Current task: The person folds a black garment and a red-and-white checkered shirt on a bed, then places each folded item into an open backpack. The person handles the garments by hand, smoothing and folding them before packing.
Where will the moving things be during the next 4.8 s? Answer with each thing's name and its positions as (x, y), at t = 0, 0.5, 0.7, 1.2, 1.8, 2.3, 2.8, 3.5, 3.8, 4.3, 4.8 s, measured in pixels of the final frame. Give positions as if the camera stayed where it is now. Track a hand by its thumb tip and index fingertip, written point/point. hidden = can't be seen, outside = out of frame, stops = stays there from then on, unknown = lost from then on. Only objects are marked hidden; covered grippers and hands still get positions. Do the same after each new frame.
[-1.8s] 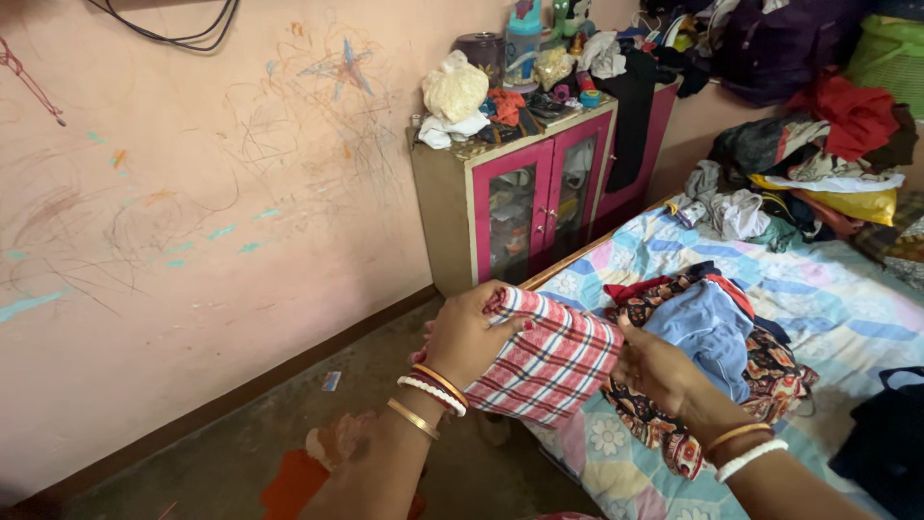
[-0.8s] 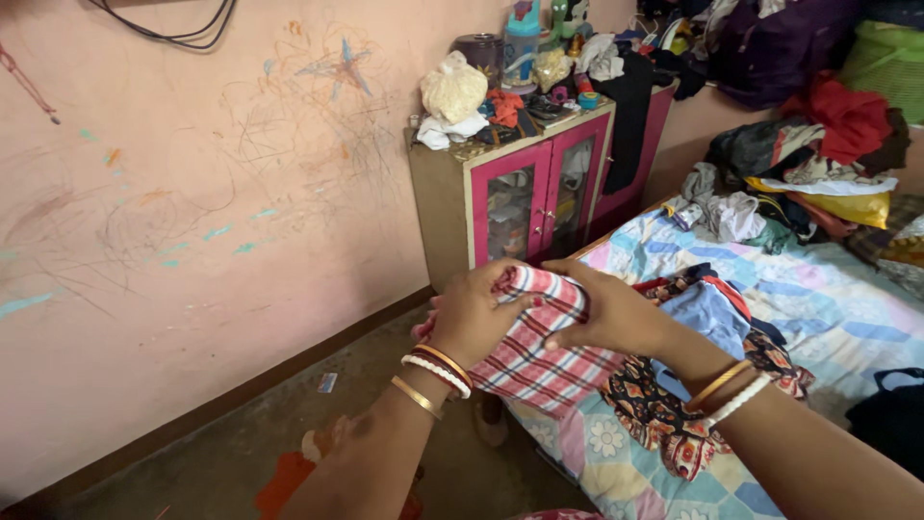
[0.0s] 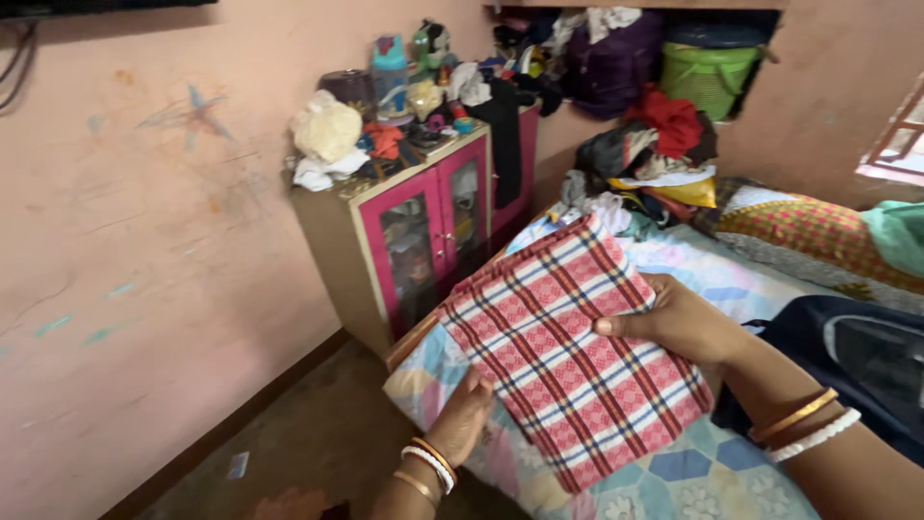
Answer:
red-and-white checkered shirt: (577, 354) (770, 383) (844, 390) outside outside outside outside outside outside outside outside
left hand: (484, 384)/(495, 343) (720, 369)/(720, 350) (783, 370)/(786, 355) (886, 346)/(881, 331) outside outside outside outside outside (882, 492)/(887, 452) (879, 470)/(873, 448)
right hand: (601, 327)/(587, 298) (795, 346)/(765, 348) (909, 368)/(858, 348) outside outside outside outside outside outside outside outside/(879, 449)

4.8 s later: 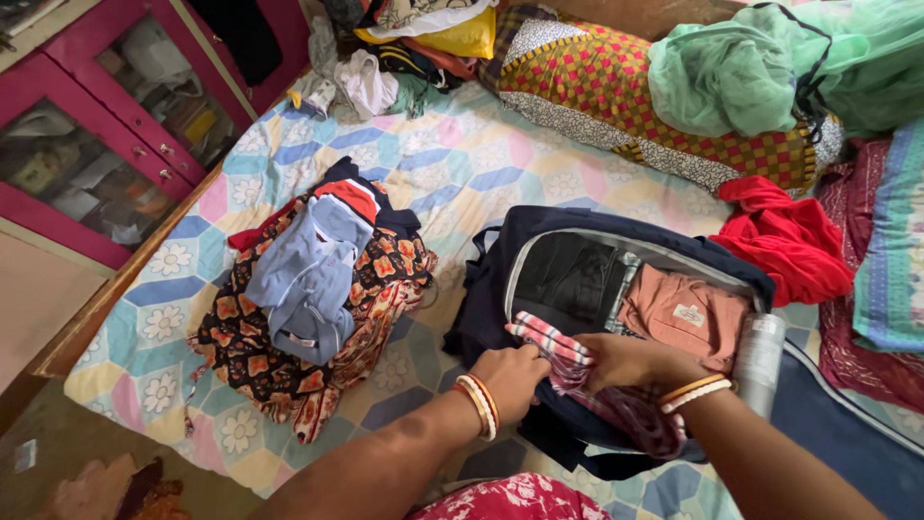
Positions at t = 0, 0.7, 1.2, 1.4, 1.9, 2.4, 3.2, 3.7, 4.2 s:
red-and-white checkered shirt: (592, 383) (569, 373) (559, 371) (576, 376) (590, 373) (586, 388) (577, 378) stops
left hand: (538, 397)/(539, 374) (540, 392)/(531, 369) (528, 363)/(525, 361) (531, 357)/(527, 357) (541, 354)/(534, 353) (541, 355)/(533, 349) (500, 338)/(500, 310) (412, 386)/(402, 357) (286, 420)/(280, 404)
right hand: (591, 395)/(559, 362) (594, 411)/(564, 345) (588, 396)/(575, 382) (565, 372)/(556, 340) (532, 371)/(517, 360) (612, 462)/(593, 384) (640, 399)/(651, 351) (630, 366)/(646, 329) (570, 334)/(585, 307)

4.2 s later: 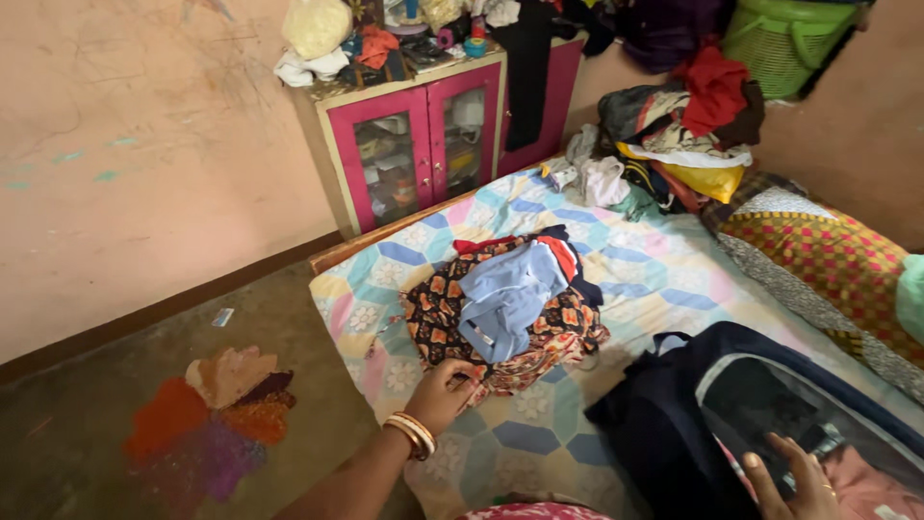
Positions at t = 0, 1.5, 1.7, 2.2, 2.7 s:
light blue garment with red and navy panels: (513, 295) (515, 296) (511, 289) (533, 254) (646, 314)
left hand: (476, 383)/(472, 369) (480, 337)/(470, 341) (485, 323)/(483, 328) (570, 259)/(576, 246) (666, 232)/(698, 198)
right hand: (748, 459)/(774, 443) (654, 408)/(695, 403) (648, 420)/(687, 414) (593, 372)/(632, 352) (642, 342)/(652, 356)

